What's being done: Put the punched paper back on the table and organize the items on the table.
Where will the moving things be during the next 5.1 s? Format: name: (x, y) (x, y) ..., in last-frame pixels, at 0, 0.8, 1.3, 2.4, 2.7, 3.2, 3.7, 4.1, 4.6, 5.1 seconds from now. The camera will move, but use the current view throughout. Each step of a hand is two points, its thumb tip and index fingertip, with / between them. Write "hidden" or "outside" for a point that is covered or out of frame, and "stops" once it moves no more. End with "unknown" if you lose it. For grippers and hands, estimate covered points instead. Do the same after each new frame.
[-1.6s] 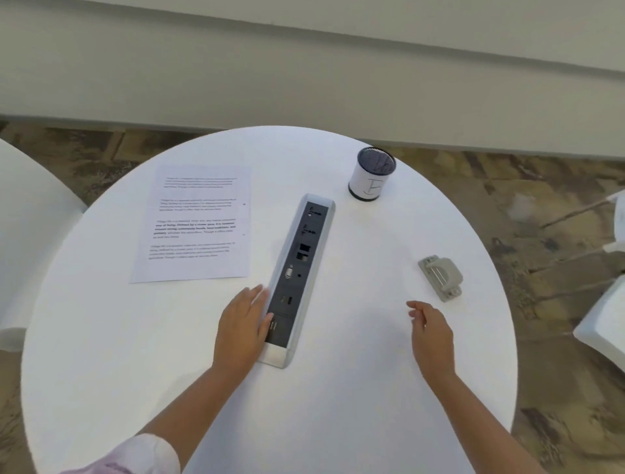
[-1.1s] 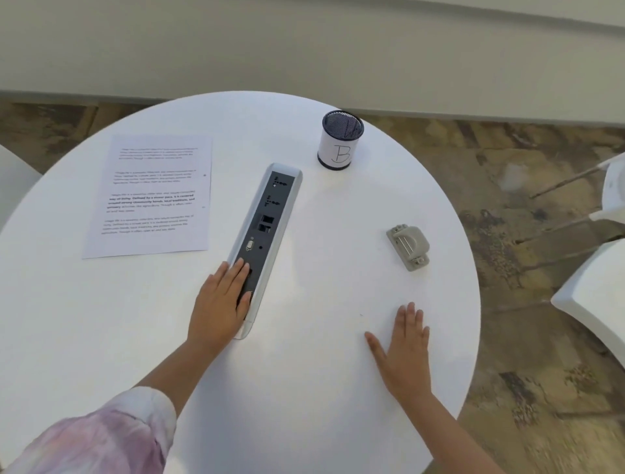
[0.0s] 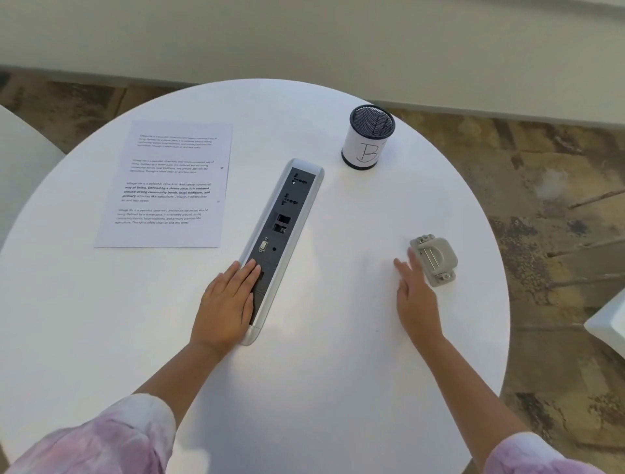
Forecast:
tiny white paper punch-out: hidden (391, 273) (400, 263) (376, 116) (374, 119) hidden hidden hidden hidden hidden
tiny white paper punch-out: hidden hidden hidden hidden hidden hidden (375, 300) (373, 298) (366, 303) (380, 210)
left hand: (247, 292)/(255, 270) (247, 291)/(255, 271) (247, 292)/(255, 270) (261, 266)/(264, 248) stops
right hand: (405, 282)/(405, 251) (395, 272)/(395, 273) (401, 263)/(397, 273) (378, 112)/(374, 126) (375, 118)/(376, 120) (391, 209)/(383, 204) (378, 306)/(381, 297) (376, 296)/(376, 297) (378, 294)/(378, 298) (403, 214)/(406, 216)

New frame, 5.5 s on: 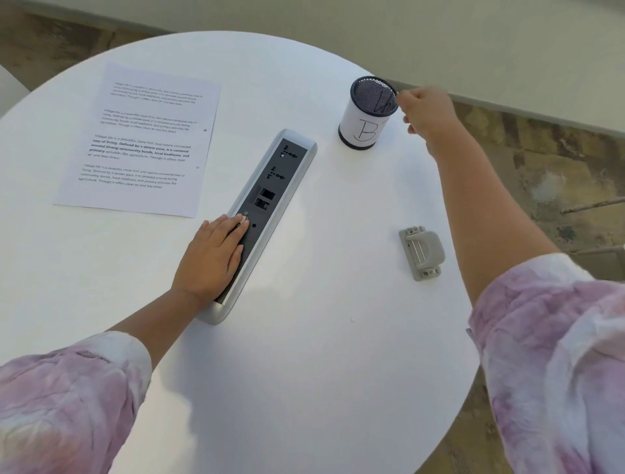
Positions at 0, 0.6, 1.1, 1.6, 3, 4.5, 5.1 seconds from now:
tiny white paper punch-out: (396, 95) (384, 92) hidden hidden hidden hidden hidden
tiny white paper punch-out: hidden hidden (355, 320) (355, 320) (421, 168) hidden hidden
right hand: (401, 100)/(411, 107) (390, 89)/(386, 98) (395, 206)/(389, 193) (364, 330)/(367, 320) (422, 168)/(419, 170) (380, 183)/(374, 181) (364, 272)/(367, 267)

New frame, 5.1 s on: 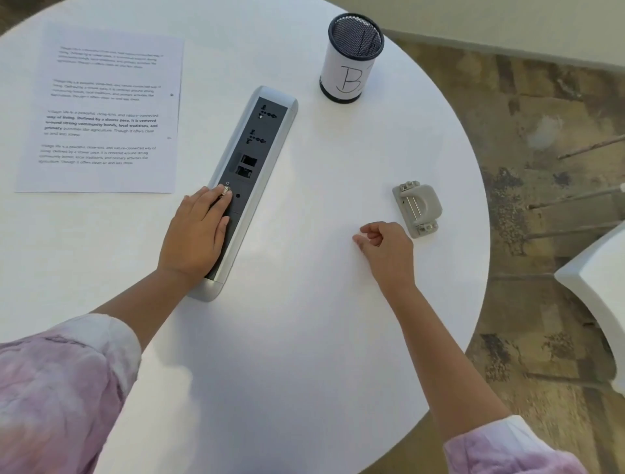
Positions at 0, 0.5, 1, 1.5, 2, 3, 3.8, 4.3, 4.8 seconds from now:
tiny white paper punch-out: (355, 233) (356, 232) (383, 227) (364, 233) (354, 230) (393, 139) (369, 28) hidden hidden
left hand: (223, 215)/(226, 194) (223, 215)/(226, 194) (225, 215)/(226, 194) (226, 215)/(227, 195) (226, 215)/(227, 195) (228, 216)/(226, 195) (229, 213)/(227, 197) (230, 213)/(228, 197) (194, 242)/(186, 213)
right hand: (359, 234)/(362, 229) (363, 229)/(361, 232) (384, 225)/(382, 232) (367, 232)/(372, 229) (361, 227)/(359, 233) (391, 139)/(398, 142) (370, 24)/(371, 38) (387, 64)/(366, 47) (311, 222)/(323, 197)

